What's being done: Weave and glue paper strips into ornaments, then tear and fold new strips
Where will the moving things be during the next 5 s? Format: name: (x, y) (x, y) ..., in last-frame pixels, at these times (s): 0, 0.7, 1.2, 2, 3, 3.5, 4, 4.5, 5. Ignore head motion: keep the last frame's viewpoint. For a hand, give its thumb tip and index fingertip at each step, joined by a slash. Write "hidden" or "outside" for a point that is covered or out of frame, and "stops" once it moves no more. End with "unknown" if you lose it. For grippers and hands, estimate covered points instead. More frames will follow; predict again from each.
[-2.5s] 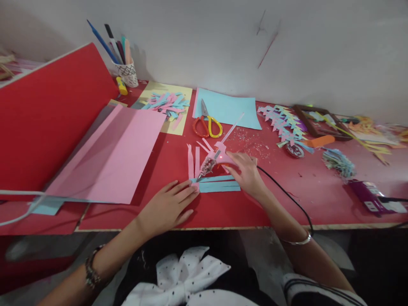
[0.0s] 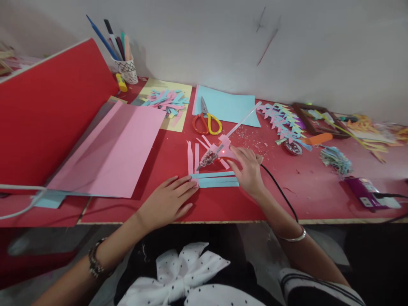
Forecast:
pink hot glue gun: (222, 150) (241, 141) (250, 146) stops
left hand: (193, 202)/(199, 187) (193, 202)/(198, 188) (190, 202)/(198, 187) (190, 201)/(198, 187) (190, 201)/(197, 189) (190, 201)/(197, 189) (190, 200)/(198, 187) (193, 184)/(191, 176) (189, 183)/(190, 179)
right hand: (230, 159)/(226, 149) (241, 151)/(245, 140) (200, 185)/(199, 178) (198, 167)/(198, 170) (203, 174)/(196, 176) (205, 172)/(197, 172) (207, 172)/(198, 172) (201, 188)/(199, 177) (207, 184)/(202, 177)

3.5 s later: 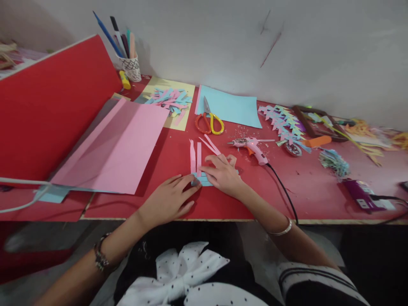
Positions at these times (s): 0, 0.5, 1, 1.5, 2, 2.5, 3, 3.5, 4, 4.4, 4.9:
woven blue and pink paper strips: (203, 178) (203, 178) (206, 177) (206, 177) (206, 176) (207, 177) (198, 182) (194, 183) (185, 180) (192, 182) (190, 182)
long folded pink paper strip: (212, 147) (212, 147) (212, 147) (212, 147) (213, 148) (224, 160) (237, 169) (226, 167) (247, 175) (230, 177) (232, 179)
left hand: (192, 199)/(199, 188) (193, 198)/(200, 186) (195, 182)/(193, 174) (192, 181)/(192, 177) (188, 182)/(191, 177) (194, 186)/(194, 177) (180, 191)/(184, 178) (177, 206)/(181, 187) (167, 209)/(171, 187) (174, 207)/(176, 183) (177, 212)/(180, 191)
right hand: (208, 171)/(199, 171) (209, 171)/(200, 171) (204, 186)/(201, 175) (209, 183)/(204, 175) (227, 162)/(221, 162) (235, 173)/(231, 165) (251, 183)/(250, 173) (238, 181)/(232, 177) (265, 182)/(259, 181) (243, 184)/(251, 171) (212, 193)/(213, 180)

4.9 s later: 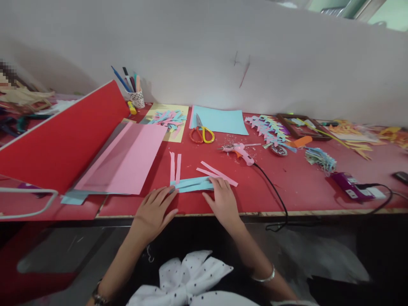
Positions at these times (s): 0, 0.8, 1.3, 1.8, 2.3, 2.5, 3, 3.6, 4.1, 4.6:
left hand: (176, 207)/(178, 191) (176, 206)/(178, 191) (178, 203)/(176, 187) (185, 195)/(183, 185) (190, 187)/(188, 187) (186, 185)/(185, 185) (186, 185)/(182, 188) (186, 189)/(183, 192) (183, 187)/(179, 189) (179, 184)/(175, 186)
right hand: (206, 192)/(206, 181) (198, 191)/(197, 181) (186, 190)/(185, 182) (195, 192)/(190, 185) (200, 191)/(198, 182) (209, 185)/(205, 178) (198, 184)/(195, 182) (198, 180)/(192, 175) (189, 177)/(186, 183) (187, 178)/(180, 174)

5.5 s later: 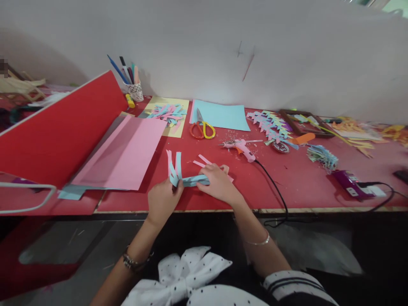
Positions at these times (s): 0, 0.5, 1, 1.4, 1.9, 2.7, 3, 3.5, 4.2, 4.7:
long folded pink paper strip: (207, 162) (207, 162) (207, 162) (207, 162) (208, 171) (217, 164) (215, 185) (197, 197) (203, 175) (198, 171)
right hand: (198, 183)/(200, 181) (194, 174)/(192, 174) (180, 178)/(178, 177) (188, 170)/(184, 157) (218, 183)/(211, 179) (224, 169)/(218, 170) (212, 184)/(209, 195) (196, 221)/(193, 225) (210, 179)/(196, 180) (209, 172)/(199, 176)

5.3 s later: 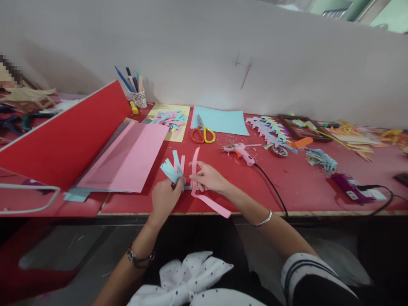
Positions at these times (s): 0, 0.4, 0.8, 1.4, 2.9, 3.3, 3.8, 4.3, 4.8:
woven blue and pink paper strips: (176, 173) (180, 166) (180, 166) (180, 168) (184, 171) (198, 176) (197, 177) (195, 179) (193, 180)
long folded pink paper strip: (194, 187) (196, 170) (193, 173) (192, 175) (194, 200) (192, 197) stops
left hand: (180, 179)/(179, 190) (184, 173)/(183, 183) (185, 173)/(183, 185) (185, 175)/(182, 186) (189, 173)/(185, 186) (193, 187)/(194, 179) (190, 185)/(191, 183) (191, 185)/(192, 178) (184, 186)/(185, 182)
right hand: (189, 177)/(188, 165) (195, 177)/(191, 157) (195, 179)/(192, 178) (191, 191)/(187, 171) (198, 203)/(193, 193) (199, 204)/(191, 189) (203, 197)/(198, 190) (199, 185)/(192, 178) (197, 190)/(190, 179)

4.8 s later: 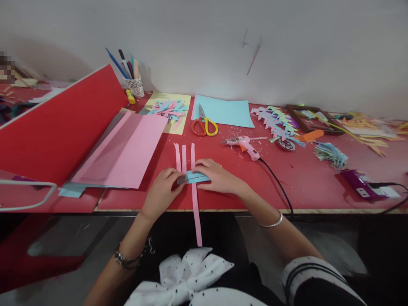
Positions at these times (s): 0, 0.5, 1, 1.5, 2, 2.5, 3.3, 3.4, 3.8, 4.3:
left hand: (184, 182)/(185, 178) (183, 181)/(185, 179) (181, 182)/(185, 181) (182, 181)/(185, 181) (182, 182)/(185, 180) (182, 181)/(184, 182) (183, 173)/(183, 178) stops
right hand: (197, 186)/(190, 174) (194, 188)/(188, 168) (195, 183)/(191, 172) (203, 177)/(201, 176) (207, 175)/(203, 173) (205, 176)/(203, 179) (205, 175)/(202, 170) (205, 174)/(202, 170) (202, 164)/(199, 167) (183, 162)/(180, 166)

